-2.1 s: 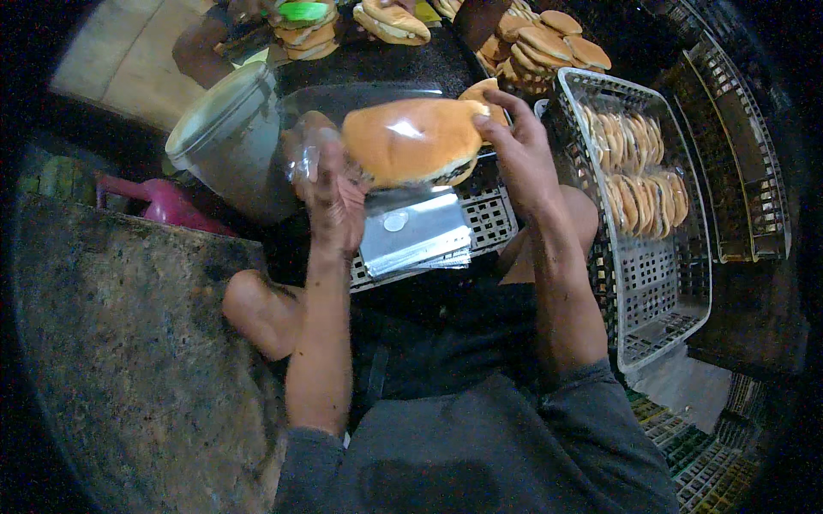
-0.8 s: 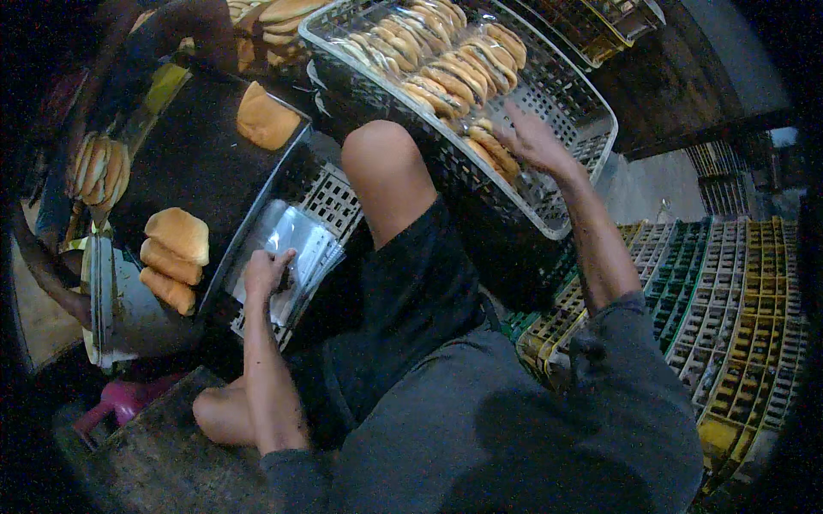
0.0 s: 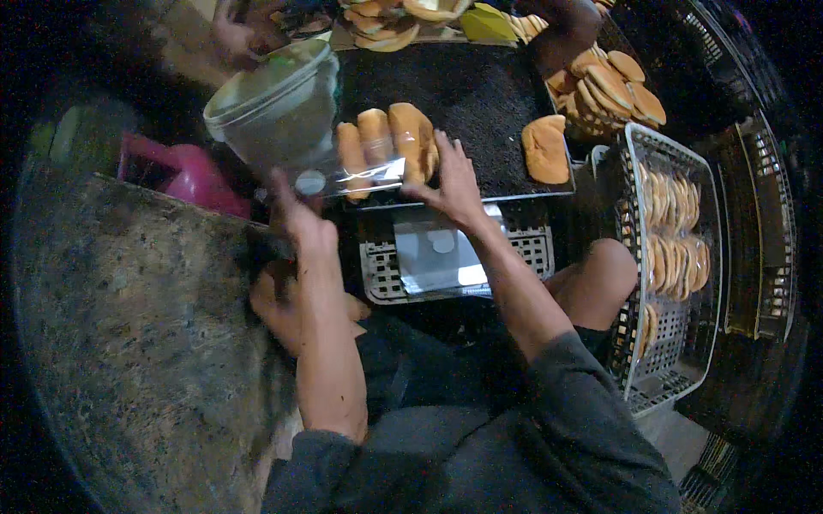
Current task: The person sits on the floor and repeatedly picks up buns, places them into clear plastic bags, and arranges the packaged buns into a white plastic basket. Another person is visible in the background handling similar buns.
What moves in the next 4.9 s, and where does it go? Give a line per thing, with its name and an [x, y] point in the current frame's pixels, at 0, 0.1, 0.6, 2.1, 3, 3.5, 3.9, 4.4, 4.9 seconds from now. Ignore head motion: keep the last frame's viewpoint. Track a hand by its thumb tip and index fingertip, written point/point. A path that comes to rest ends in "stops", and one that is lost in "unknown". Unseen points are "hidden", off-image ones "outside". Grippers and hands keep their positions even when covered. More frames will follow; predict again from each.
filled golden bun: [413, 141] [415, 130] [508, 182] [569, 184] hidden hidden hidden hidden hidden
filled golden bun: hidden hidden [479, 14] [479, 14] [479, 14] [411, 124] [537, 182] [471, 136] [688, 319]
clear plastic bag: [341, 177] [305, 152] [454, 161] [563, 183] hidden hidden hidden hidden hidden
clear plastic bag: hidden hidden hidden hidden [477, 185] [290, 167] [402, 155] [470, 132] [681, 315]
left hand: [286, 170]/[300, 167] [253, 186]/[274, 179] [333, 146]/[356, 128] [525, 169]/[542, 165] [449, 209]/[464, 250] [239, 193]/[253, 183] [300, 160]/[318, 143] [406, 150]/[432, 139] [481, 253]/[445, 252]
right hand: [415, 190]/[440, 147] [409, 176]/[430, 133] [577, 187]/[549, 149] [607, 267]/[653, 220] [511, 227]/[511, 223] [412, 161]/[440, 135] [597, 166]/[575, 146] [540, 206]/[561, 194] [679, 333]/[693, 324]

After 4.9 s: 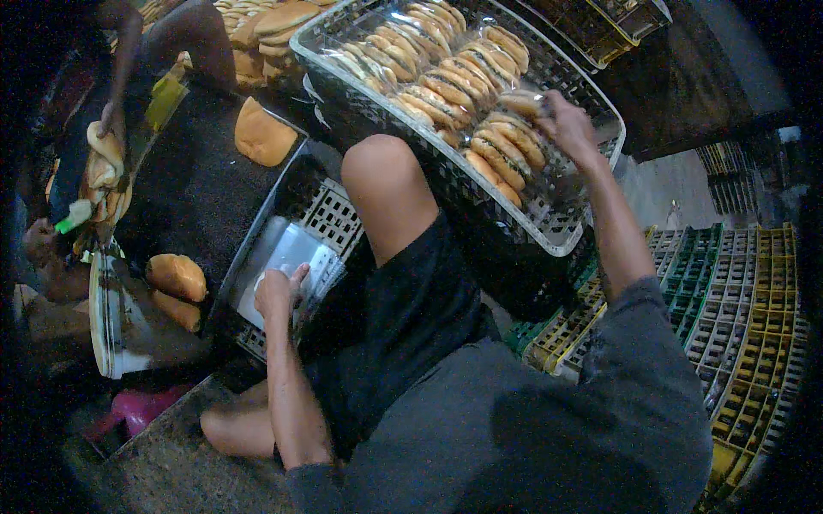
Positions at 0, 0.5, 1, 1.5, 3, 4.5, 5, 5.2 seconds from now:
filled golden bun: hidden hidden [93, 244] [93, 244] [168, 270] [534, 90] hidden hidden
clear plastic bag: [291, 266] [250, 276] [203, 227] [199, 244] [165, 337] [533, 93] hidden hidden
clear plastic bag: hidden hidden hidden hidden hidden [288, 273] [230, 300] [175, 273]
left hand: [304, 261]/[286, 289] [245, 273]/[295, 271] [249, 339]/[268, 319] [201, 324]/[214, 320] [159, 383]/[173, 359] [297, 271]/[281, 291] [217, 307]/[249, 289] [152, 325]/[164, 302]
right hand: [540, 120]/[546, 99] [254, 245]/[257, 237] [209, 208]/[221, 195] [249, 294]/[220, 240] [199, 281]/[188, 251] [545, 110]/[544, 91] [204, 294]/[200, 286] [213, 260]/[215, 260]

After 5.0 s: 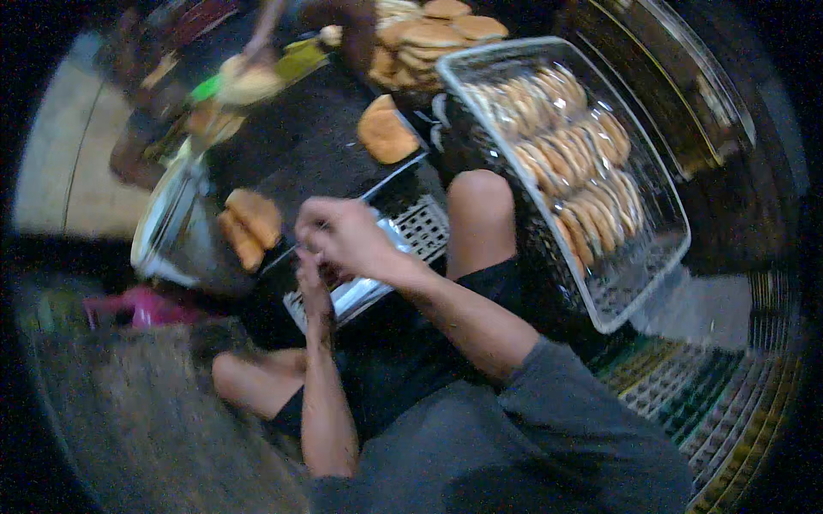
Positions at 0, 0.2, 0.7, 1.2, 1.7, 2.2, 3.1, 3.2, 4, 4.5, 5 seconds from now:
filled golden bun: [256, 217] [256, 217] [262, 202] [283, 204] [325, 212] [258, 208] [629, 190] hidden hidden hidden hidden
filled golden bun: [247, 81] [247, 81] [247, 81] [247, 81] [247, 81] [247, 81] [247, 81] [247, 81] [267, 206] [329, 160] [314, 180]
clear plastic bag: [321, 251] [288, 201] [209, 247] [201, 272] [273, 241] [263, 199] [631, 192] hidden hidden hidden hidden
clear plastic bag: hidden hidden hidden hidden hidden hidden [359, 261] [357, 248] [199, 216] [226, 200] [306, 179]
left hand: [304, 251]/[336, 252] [233, 233]/[252, 221] [171, 276]/[186, 261] [173, 298]/[191, 275] [181, 281]/[208, 268] [225, 231]/[246, 192] [366, 270]/[350, 284] [376, 266]/[362, 284] [135, 240]/[150, 230] [146, 252]/[168, 230] [255, 204]/[260, 180]
right hand: [307, 233]/[305, 224] [339, 208]/[337, 210] [289, 216]/[288, 189] [293, 217]/[322, 203] [354, 173]/[357, 130] [282, 246]/[271, 193] [629, 185]/[631, 172] [614, 145]/[621, 128] [265, 226]/[287, 196] [341, 149]/[353, 119] [340, 165]/[355, 129]

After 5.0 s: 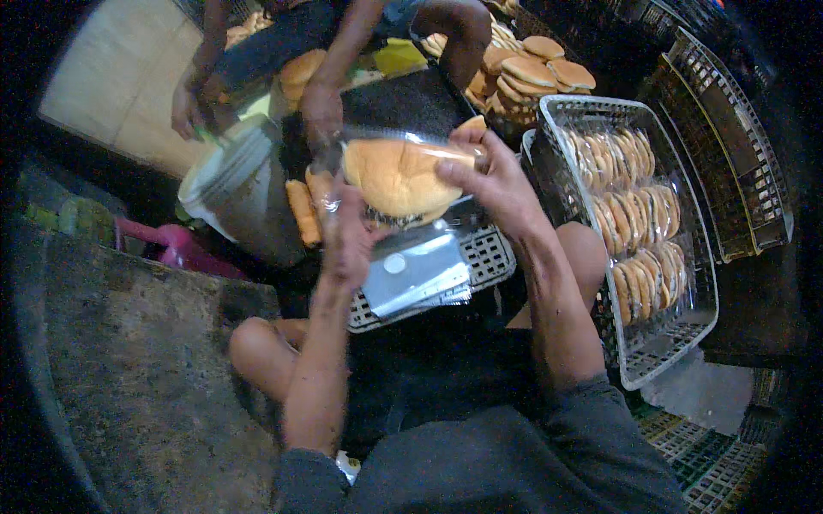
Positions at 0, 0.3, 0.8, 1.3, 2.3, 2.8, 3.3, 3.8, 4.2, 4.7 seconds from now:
filled golden bun: [405, 176] [368, 156] [720, 239] [696, 257] hidden hidden hidden hidden hidden hidden
filled golden bun: [319, 190] [319, 190] [319, 190] [319, 190] [378, 178] [422, 185] [651, 211] [681, 298] [687, 292] hidden
clear plastic bag: [392, 173] [368, 155] [720, 239] [696, 257] hidden hidden hidden hidden hidden hidden
clear plastic bag: hidden hidden [409, 272] [430, 251] [260, 192] [411, 187] [664, 217] [681, 298] [687, 292] hidden
clear plastic bag: hidden hidden hidden hidden hidden hidden hidden [398, 271] [388, 199] [335, 183]
left hand: [346, 182]/[347, 161] [339, 170]/[358, 157] [413, 276]/[384, 289] [423, 256]/[418, 269] [199, 223]/[218, 210] [362, 179]/[374, 167] [540, 177]/[526, 176] [412, 275]/[387, 281] [430, 241]/[414, 260] [245, 192]/[254, 194]
right hand: [443, 169]/[456, 140] [440, 178]/[460, 149] [720, 261]/[740, 241] [407, 239]/[420, 225] [408, 178]/[418, 163] [464, 168]/[463, 152] [626, 235]/[630, 190] [680, 273]/[674, 286] [454, 229]/[456, 206] [365, 172]/[375, 183]

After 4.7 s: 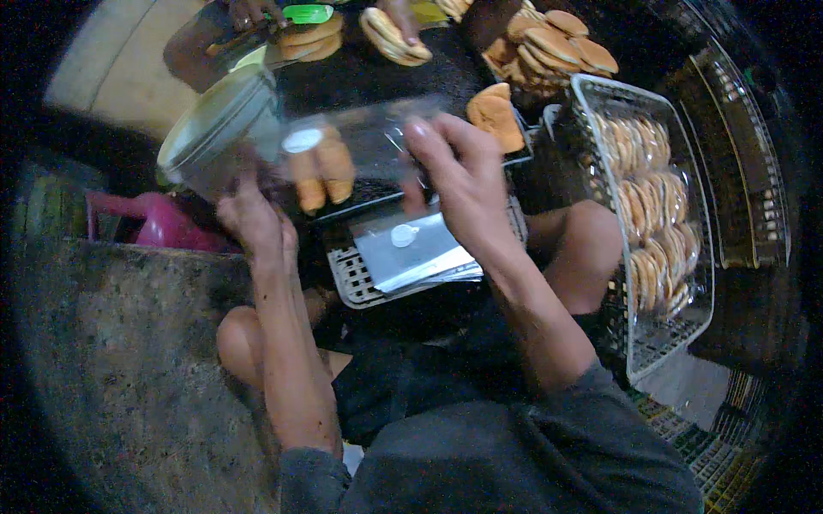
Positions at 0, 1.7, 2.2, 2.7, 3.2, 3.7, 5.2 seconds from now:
filled golden bun: [334, 162] [684, 280] [681, 312] stops
filled golden bun: [393, 37] [393, 37] [393, 37] [393, 37] [338, 157] [484, 160] hidden
clear plastic bag: [347, 144] [682, 278] [681, 312] stops
clear plastic bag: hidden hidden [426, 247] [438, 164] [212, 222] [426, 162] hidden
left hand: [239, 153]/[249, 155] [462, 195]/[440, 219] [426, 246]/[401, 251] [391, 185]/[431, 209] [172, 247]/[192, 227] [280, 182]/[305, 143] [469, 237]/[437, 250]
right hand: [402, 136]/[409, 150] [695, 275]/[730, 245] [460, 193]/[475, 151] [476, 189]/[472, 191] [355, 185]/[382, 160] [552, 129]/[540, 107] [617, 200]/[632, 195]

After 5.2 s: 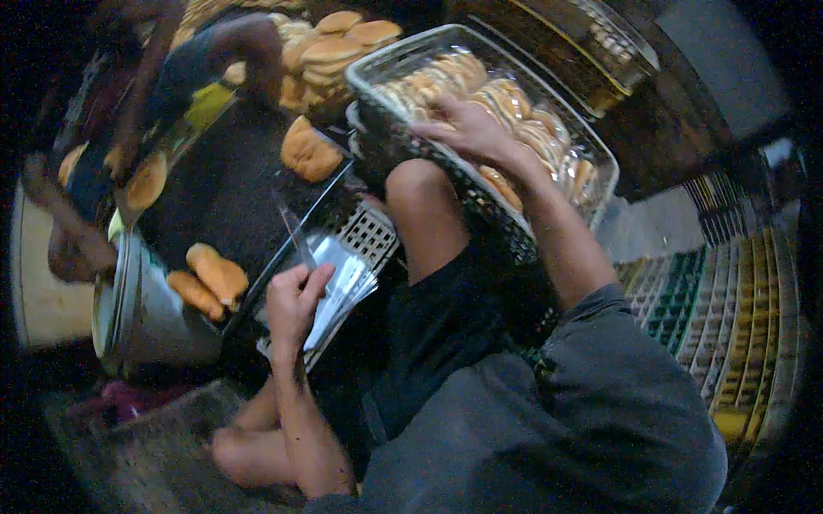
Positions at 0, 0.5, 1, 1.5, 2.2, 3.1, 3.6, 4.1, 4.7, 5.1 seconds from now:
filled golden bun: [217, 274] [217, 274] [240, 269] [300, 280] [338, 226] [294, 168] [589, 213] [566, 228] stops
clear plastic bag: [296, 238] [228, 296] [186, 321] [180, 361] [235, 292] [285, 174] [590, 208] [566, 228] stops
left hand: [324, 265]/[313, 290] [148, 339]/[161, 330] [154, 379]/[153, 365] [162, 412]/[173, 386] [159, 339]/[169, 321] [259, 202]/[260, 188] [233, 252]/[229, 241] [244, 259]/[233, 236] [240, 274]/[229, 256] [226, 272]/[210, 246]
right hand: [425, 146]/[443, 129] [246, 253]/[254, 260] [267, 205]/[265, 187] [301, 297]/[320, 249] [348, 189]/[336, 159] [342, 221]/[303, 139] [610, 169]/[621, 173] unknown

